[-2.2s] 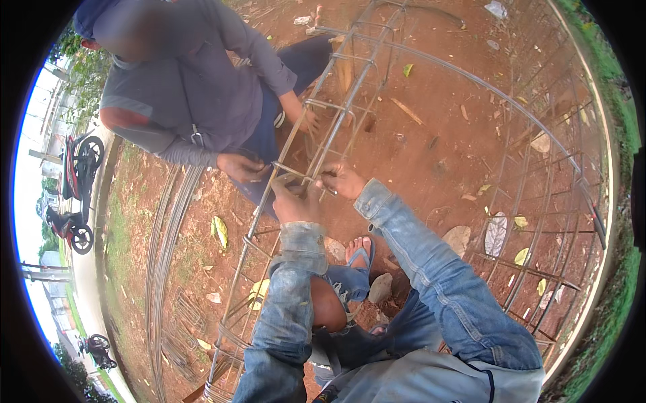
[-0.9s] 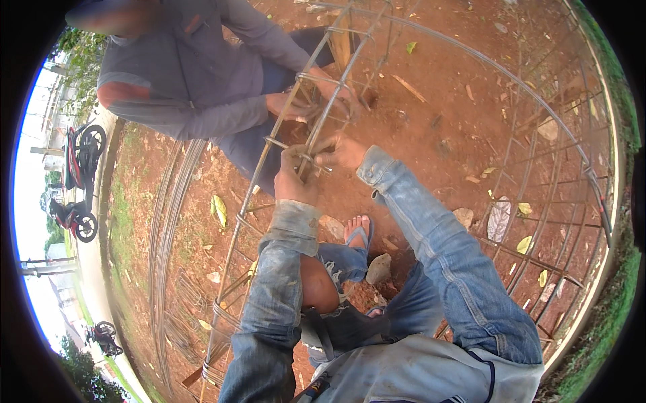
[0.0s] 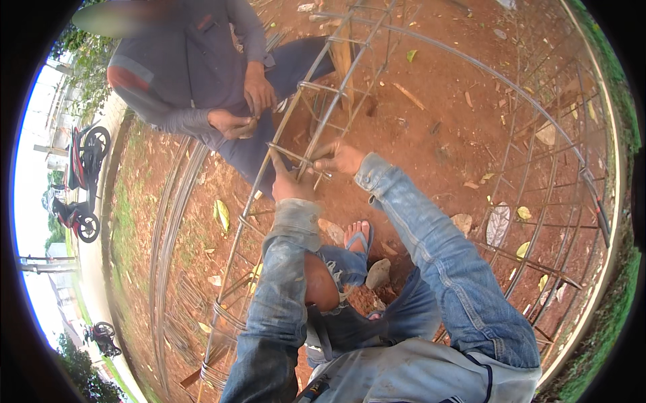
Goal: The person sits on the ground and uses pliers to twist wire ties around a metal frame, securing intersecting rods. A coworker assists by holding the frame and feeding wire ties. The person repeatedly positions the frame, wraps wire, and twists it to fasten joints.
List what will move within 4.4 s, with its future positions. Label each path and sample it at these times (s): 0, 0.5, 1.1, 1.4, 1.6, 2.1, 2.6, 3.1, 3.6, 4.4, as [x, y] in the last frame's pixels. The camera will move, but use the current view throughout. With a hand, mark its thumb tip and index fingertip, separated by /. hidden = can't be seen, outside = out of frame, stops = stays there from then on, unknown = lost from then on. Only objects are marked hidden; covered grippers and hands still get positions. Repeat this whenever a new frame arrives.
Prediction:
pliers with orange and black handles: [597, 201] [597, 201] [597, 201] [597, 201] [597, 201] [597, 201] [597, 201] [597, 201] [596, 191] [412, 151]
thin wire tie: [307, 163] [306, 162] [310, 160] [318, 158] [321, 162] [322, 155] [319, 158] [303, 155] hidden hidden
left hand: [308, 173]/[272, 150] [304, 179]/[288, 154] [306, 170]/[302, 154] [316, 169]/[312, 160] [310, 166]/[305, 159] [311, 158]/[297, 153] [311, 163]/[300, 160] [313, 164]/[300, 156] [474, 263]/[483, 237] [384, 120]/[400, 121]
right hand: [315, 169]/[309, 164] [314, 167]/[308, 161] [316, 166]/[313, 159] [318, 164]/[317, 159] [331, 170]/[331, 166] [334, 173]/[331, 167] [326, 167]/[336, 167] [424, 145]/[430, 128] [595, 213]/[606, 196] [478, 153]/[470, 137]

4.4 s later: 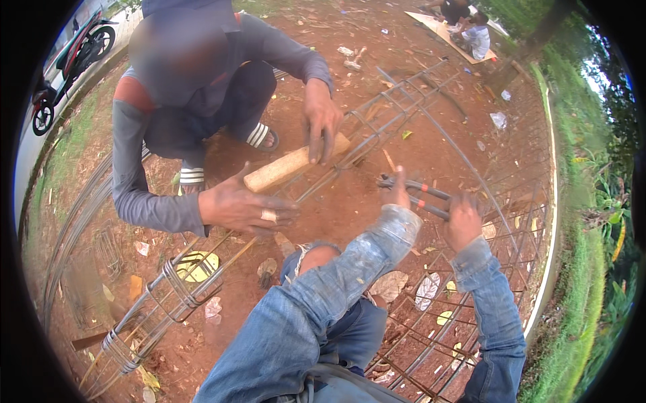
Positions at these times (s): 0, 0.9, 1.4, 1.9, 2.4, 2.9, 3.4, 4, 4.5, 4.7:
pliers with orange and black handles: [416, 194] [380, 169] [376, 167] [375, 161] [378, 179] [379, 188] [387, 187] [378, 189] [385, 208] [384, 207]
left hand: [401, 168]/[405, 174] [358, 152]/[369, 155] [354, 150]/[361, 154] [401, 169]/[407, 175] [402, 189]/[397, 198] [371, 171]/[375, 180] [372, 166]/[379, 174] [377, 172]/[376, 179] [367, 174]/[373, 178] [361, 177]/[369, 182]
right hand: [453, 213]/[452, 200] [423, 205]/[420, 152] [419, 190]/[419, 154] [415, 165]/[409, 154] [414, 195]/[409, 192] [409, 221]/[412, 190] [412, 212]/[415, 212] [410, 213]/[403, 184] [348, 165]/[342, 163] [346, 166]/[344, 165]

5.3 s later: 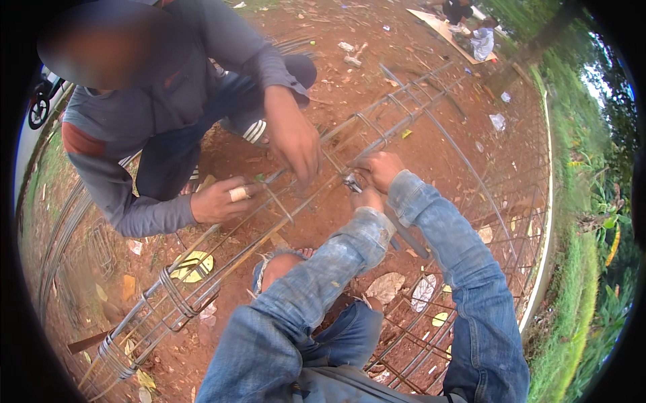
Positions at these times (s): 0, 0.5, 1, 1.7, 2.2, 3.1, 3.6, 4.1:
pliers with orange and black handles: [389, 214] [389, 208] [382, 200] [392, 186] [386, 182] [390, 171] [385, 171] [393, 191]
left hand: [372, 178]/[372, 183] [382, 181]/[381, 184] [366, 173]/[368, 175] [383, 160]/[382, 171] [379, 156]/[384, 174] [441, 225]/[432, 209] [447, 239]/[442, 226] [416, 198]/[420, 175]
right hand: [359, 174]/[354, 164] [375, 187]/[363, 179] [414, 230]/[412, 203] [446, 179]/[435, 172] [430, 191]/[423, 164] [427, 178]/[416, 155] [415, 171]/[404, 155] [426, 200]/[422, 203]

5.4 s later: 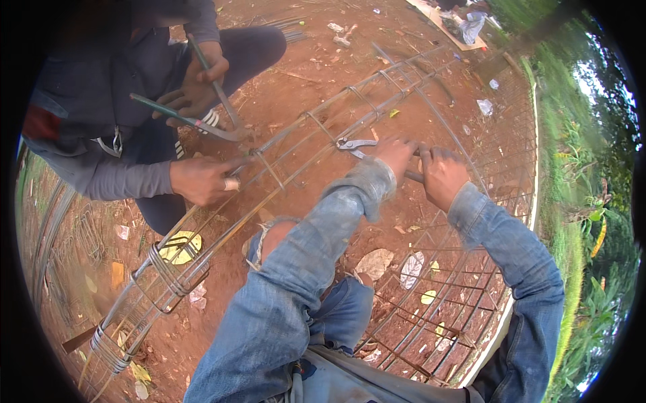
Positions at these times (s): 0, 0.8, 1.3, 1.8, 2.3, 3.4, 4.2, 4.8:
pliers with orange and black handles: [378, 154] [416, 218] [378, 216] [350, 264] [346, 281] stops
thin wire tie: hidden hidden hidden hidden hidden [332, 272] [311, 273] [309, 282]
left hand: [406, 169]/[414, 149] [430, 177]/[416, 173] [399, 294]/[392, 279] [354, 330]/[354, 321] [360, 339]/[360, 332] [335, 263]/[338, 262] [307, 263]/[310, 259] [303, 259]/[305, 260]
right hand: [419, 181]/[425, 156] [404, 251]/[396, 255] [374, 248]/[369, 239] [345, 284]/[348, 283] [284, 278]/[289, 269] [323, 273]/[325, 263] [367, 277]/[367, 270] [313, 289]/[310, 282]

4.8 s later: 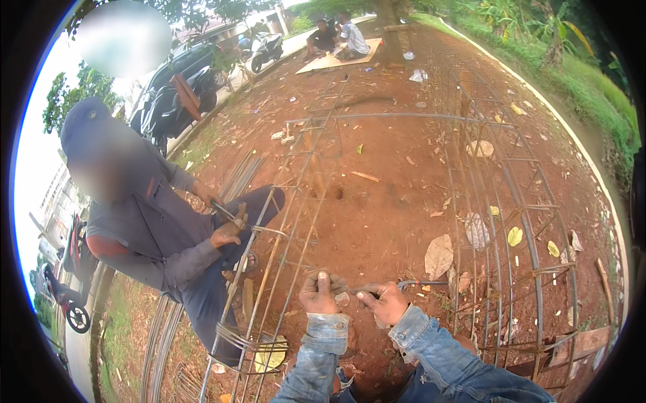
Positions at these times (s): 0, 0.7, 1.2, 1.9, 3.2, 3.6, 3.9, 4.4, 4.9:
thin wire tie: [348, 291] [325, 294] [320, 268] [314, 241] [286, 235] [285, 233] [287, 235] [287, 235] [268, 230]
left hand: [323, 272]/[329, 275] [331, 270]/[336, 272] [332, 257]/[337, 256] [351, 284]/[347, 278] [281, 247]/[266, 237] [276, 240]/[258, 236] [287, 246]/[268, 235] [302, 252]/[287, 233] [302, 249]/[284, 232]
right hand: [358, 295]/[355, 293] [361, 299]/[358, 301] [355, 274]/[354, 272] [314, 250]/[314, 248] [286, 240]/[281, 237] [285, 239]/[280, 236] [287, 241]/[282, 238] [302, 243]/[304, 240] [290, 220]/[290, 215]

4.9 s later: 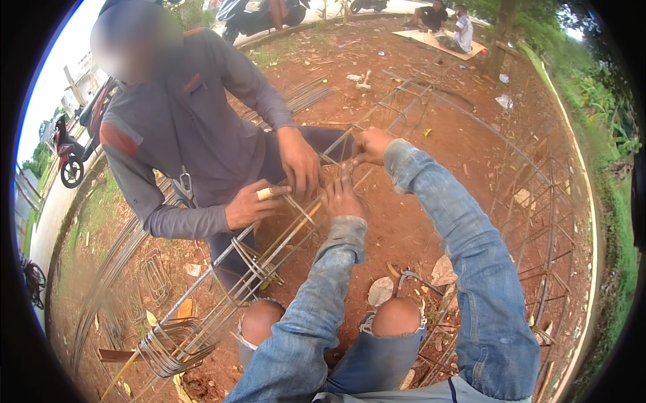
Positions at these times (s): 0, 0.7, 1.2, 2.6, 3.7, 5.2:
pliers with orange and black handles: [414, 281] [404, 283] [396, 284] [379, 181] [381, 176] [383, 163]
thin wire tie: [348, 164] [355, 184] [343, 173] stops
left hand: [351, 197]/[344, 172] [354, 189]/[344, 175] [377, 270]/[375, 260] [385, 177]/[387, 178] [375, 166]/[383, 167] [370, 188]/[348, 188]
right hand: [354, 163]/[356, 158] [354, 185]/[348, 185] [407, 273]/[419, 262] [407, 180]/[408, 172] [417, 190]/[409, 163] [418, 167]/[407, 151]

